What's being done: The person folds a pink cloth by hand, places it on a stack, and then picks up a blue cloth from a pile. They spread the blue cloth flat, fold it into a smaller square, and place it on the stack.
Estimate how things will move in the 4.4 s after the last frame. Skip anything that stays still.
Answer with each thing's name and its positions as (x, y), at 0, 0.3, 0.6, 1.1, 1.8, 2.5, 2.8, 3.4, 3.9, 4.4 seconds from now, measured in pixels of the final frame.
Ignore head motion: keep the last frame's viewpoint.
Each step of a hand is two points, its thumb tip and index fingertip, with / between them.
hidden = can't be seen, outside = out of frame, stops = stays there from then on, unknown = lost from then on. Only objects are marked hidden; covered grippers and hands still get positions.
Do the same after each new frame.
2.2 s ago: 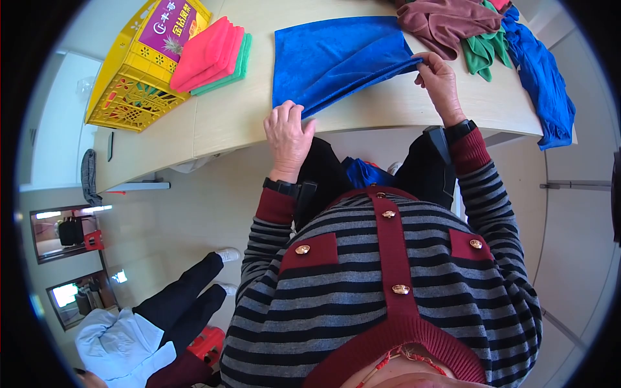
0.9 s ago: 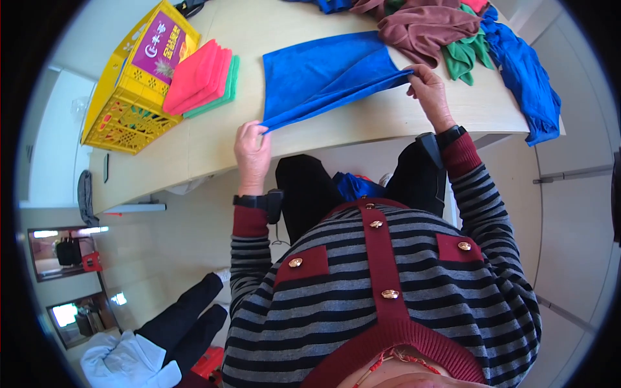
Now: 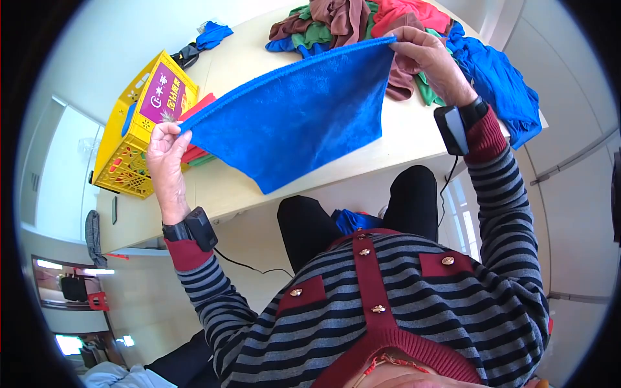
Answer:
blue cloth: (299, 116) (301, 110) (306, 130) (294, 82) (315, 133) (316, 134) (316, 132) (320, 134) (321, 134) (327, 124)
left hand: (186, 131)/(181, 130) (189, 145)/(186, 133) (206, 113)/(207, 105) (220, 124)/(219, 119) (260, 193)/(262, 188) (306, 172)/(306, 162) (305, 176)/(306, 165) (289, 110)/(282, 97) (320, 104)/(316, 88) unknown
right hand: (392, 42)/(384, 41) (406, 46)/(398, 43) (377, 46)/(370, 45) (369, 68)/(365, 63) (390, 151)/(385, 147) (332, 164)/(329, 153) (342, 174)/(339, 165) (331, 169)/(326, 147) unknown

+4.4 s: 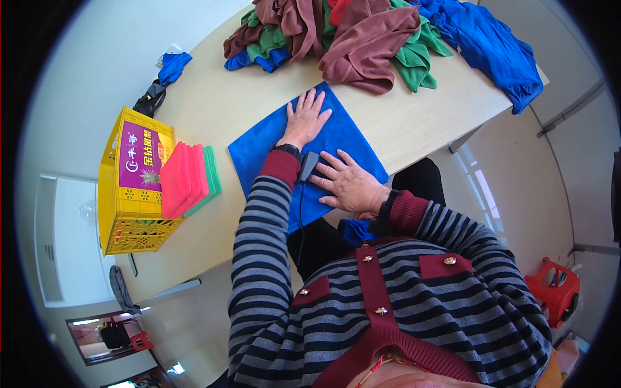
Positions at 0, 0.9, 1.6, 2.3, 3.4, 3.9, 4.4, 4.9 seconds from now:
blue cloth: (304, 151) (297, 168) (294, 175) (293, 167) (294, 182) (294, 188) (304, 178) (303, 179)
right hand: (319, 201)/(312, 176) (340, 184)/(332, 158) (377, 187)/(358, 177) (329, 119)/(333, 116) (355, 149)/(352, 135) (342, 162)/(337, 146) (318, 174)/(316, 145) (340, 150)/(340, 124)

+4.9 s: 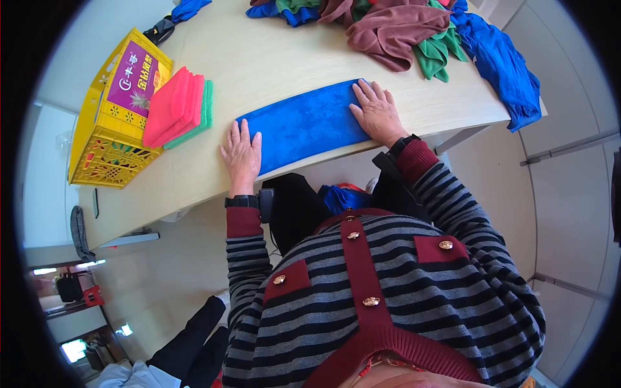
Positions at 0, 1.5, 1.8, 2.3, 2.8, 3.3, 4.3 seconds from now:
blue cloth: (306, 125) (307, 120) (338, 114) (344, 114) (335, 114) (326, 116) (325, 123)
left hand: (258, 134)/(241, 120) (266, 95)/(246, 70) (342, 93)/(327, 62) (348, 101)/(339, 87) (319, 133)/(313, 109) (323, 141)/(312, 111) (306, 115)/(301, 97)
right hand: (351, 105)/(356, 83) (309, 163)/(304, 141) (317, 179)/(312, 163) (324, 176)/(316, 160) (332, 178)/(319, 156) (314, 113)/(317, 92) (316, 109)/(318, 86)

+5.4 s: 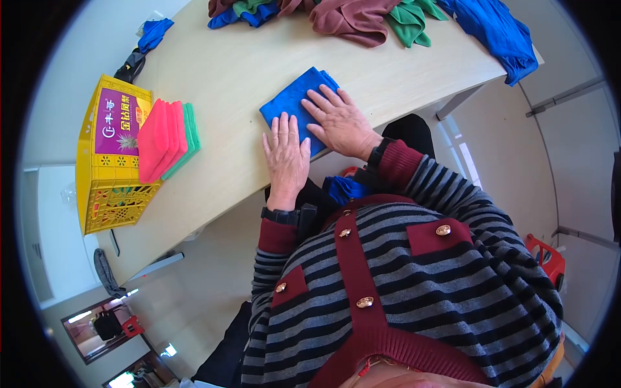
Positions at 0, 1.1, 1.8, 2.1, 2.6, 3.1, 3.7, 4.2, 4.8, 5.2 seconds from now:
blue cloth: (306, 113) (294, 115) (300, 108) (302, 108) (301, 119) (296, 124) (296, 121) (296, 122) stops
left hand: (309, 140)/(291, 116) (332, 158)/(336, 142) (288, 113)/(274, 95) (294, 99)/(284, 80) (279, 107)/(270, 95) (277, 117)/(273, 107) (288, 115)/(272, 100) (295, 126)/(272, 108) (295, 128)/(273, 112) (290, 119)/(268, 105)
right hand: (310, 127)/(305, 100) (302, 113)/(302, 95) (297, 112)/(305, 80) unknown

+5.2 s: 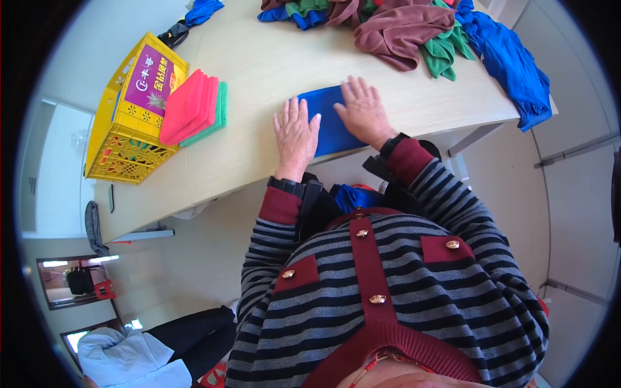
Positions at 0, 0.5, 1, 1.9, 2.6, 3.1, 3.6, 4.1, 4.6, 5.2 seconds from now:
blue cloth: (328, 121) (324, 118) (326, 123) (321, 127) (317, 127) (313, 132) (285, 178) (168, 103) (176, 98) (182, 91)
right hand: (340, 103)/(351, 79) (325, 110)/(330, 87) (329, 116)/(336, 92) (336, 128)/(345, 103) (309, 124)/(308, 102) (319, 119)/(324, 95) (296, 163)/(292, 137) (337, 133)/(333, 112) (336, 132)/(335, 110) (349, 125)/(346, 109)

